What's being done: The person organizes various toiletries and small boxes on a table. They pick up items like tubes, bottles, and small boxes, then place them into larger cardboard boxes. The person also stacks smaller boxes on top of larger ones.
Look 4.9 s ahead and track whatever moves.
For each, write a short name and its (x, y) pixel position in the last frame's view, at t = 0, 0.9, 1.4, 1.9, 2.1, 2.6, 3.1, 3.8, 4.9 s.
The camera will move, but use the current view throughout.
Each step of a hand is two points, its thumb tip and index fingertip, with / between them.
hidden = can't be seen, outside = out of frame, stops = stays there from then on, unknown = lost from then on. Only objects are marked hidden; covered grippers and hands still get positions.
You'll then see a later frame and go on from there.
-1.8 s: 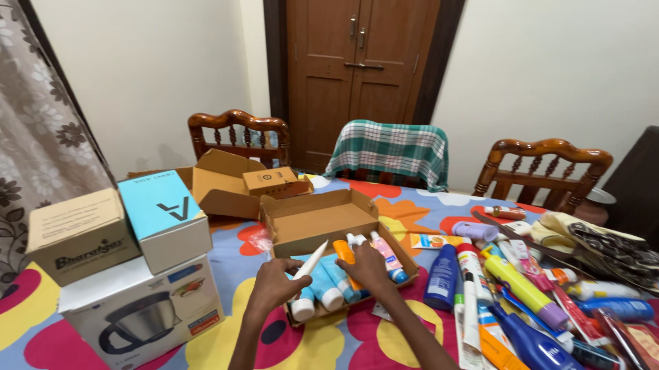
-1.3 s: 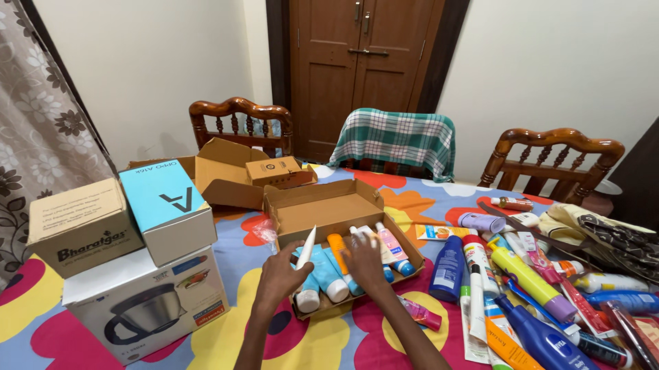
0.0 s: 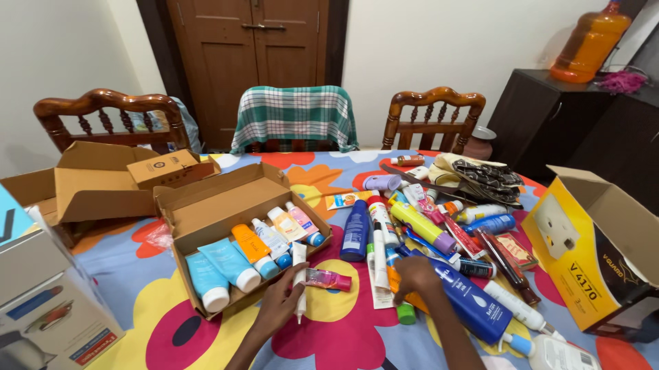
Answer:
slim white tube: (300, 277) (187, 240) (177, 240) (207, 246) (224, 255) (211, 263) (211, 268) (198, 260) (192, 267)
orange tube: (406, 289) (298, 246) (231, 247) (224, 249) stops
pink tube: (327, 280) (327, 280) (327, 280) (327, 280) (327, 280) (310, 280) (320, 281) (244, 239) (208, 254)
left hand: (302, 283)/(307, 263) (186, 241)/(189, 226) (179, 241)/(184, 225) (218, 254)/(214, 227) (233, 261)/(212, 226) (213, 261)/(193, 249) (227, 275)/(215, 257) (234, 274)/(211, 249) (252, 271)/(238, 247)
right hand: (400, 304)/(401, 271) (327, 220)/(324, 222) (247, 256)/(255, 240) (285, 262)/(290, 252) (322, 279)/(324, 264) (326, 293)/(325, 271) (328, 285)/(330, 277) (258, 239)/(254, 233) (305, 253)/(298, 243)

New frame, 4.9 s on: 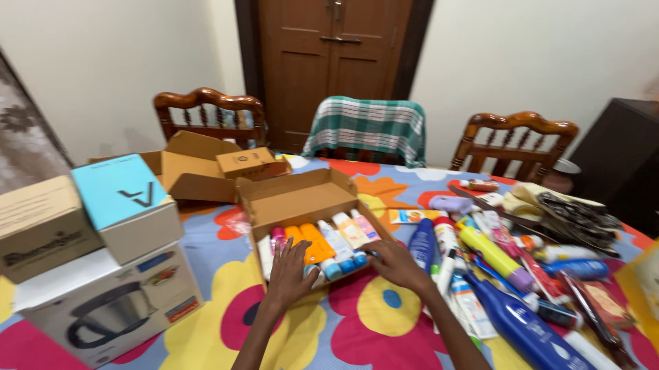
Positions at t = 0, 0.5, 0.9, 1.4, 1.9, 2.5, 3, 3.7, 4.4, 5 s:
white tube with black cap: (446, 272) (453, 281) (450, 278) (321, 230) (302, 231) (306, 234) (294, 233) (291, 239) (320, 238) (326, 239)
small white tube with green cap: (445, 311) (445, 311) (450, 315) (331, 260) (319, 257) (326, 258) (363, 230) (349, 218) stops
white and orange tube with blue cap: (471, 306) (465, 294) (478, 300) (435, 243) (340, 225) stops
left hand: (318, 268)/(308, 243) (442, 304)/(431, 280) (444, 301)/(432, 277) (325, 256)/(316, 245) (313, 253)/(308, 245) (321, 254)/(306, 244) (313, 250)/(303, 250) (291, 246)/(295, 253) (329, 257)/(319, 248) (333, 266)/(333, 252)
right hand: (370, 260)/(364, 249) (458, 307)/(465, 285) (467, 289)/(469, 281) (429, 256)/(432, 238) (336, 243)/(337, 230) (336, 240)/(335, 239) (368, 235)/(373, 222) (355, 235)/(353, 222) stops

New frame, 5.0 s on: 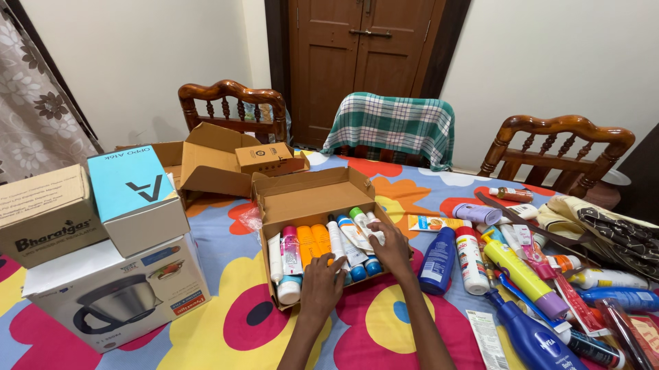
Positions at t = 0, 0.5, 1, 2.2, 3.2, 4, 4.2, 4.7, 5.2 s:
white tube with black cap: (337, 244) (315, 244) (333, 236) stops
white Cetaphil tube with green cap: (487, 339) (487, 339) (487, 339) (487, 339) (487, 339) (486, 352) (481, 349) (431, 300) (322, 246)
left hand: (343, 272)/(343, 257) (290, 244)/(296, 240) (302, 249)/(296, 240) (291, 243)/(289, 237) (287, 243)/(287, 237) (345, 265)/(347, 260) (363, 276)/(364, 272) (396, 312)/(402, 285) (284, 235)/(290, 228)
right hand: (371, 237)/(370, 227) (339, 254)/(336, 237) (340, 249)/(347, 230) (348, 258)/(351, 252) (350, 251)/(351, 245) (470, 337)/(488, 328) (465, 337)/(484, 328) (427, 291)/(435, 284) (344, 262)/(325, 242)

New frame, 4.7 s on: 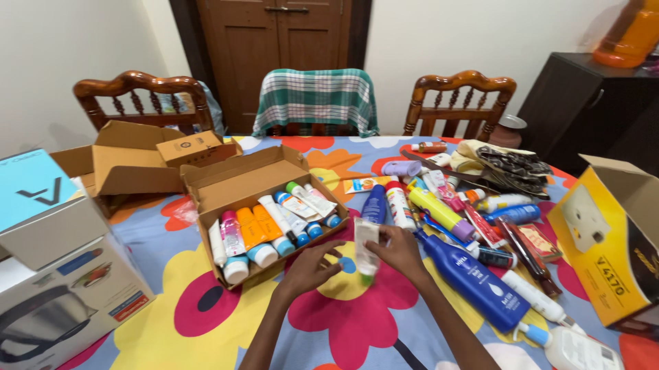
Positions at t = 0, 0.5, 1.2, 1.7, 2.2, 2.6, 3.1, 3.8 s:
white Cetaphil tube with green cap: (367, 250) (265, 224) stops
yellow bottle with purple cap: (441, 213) (441, 213) (441, 213) (441, 213) (441, 213) (441, 213) (441, 213) (428, 206)
left hand: (340, 267)/(343, 244) (223, 219)/(229, 213) (218, 222)/(223, 216) (220, 224)/(226, 217) (252, 228)/(254, 223) (332, 253)/(327, 230) (435, 265)/(446, 248) (406, 239)/(426, 233)
right hand: (365, 245)/(372, 238) (289, 237)/(268, 221) (271, 242)/(266, 232) (278, 236)/(273, 224) (343, 211)/(337, 206) (396, 234)/(394, 229) (512, 270)/(511, 264) (503, 271)/(501, 269)

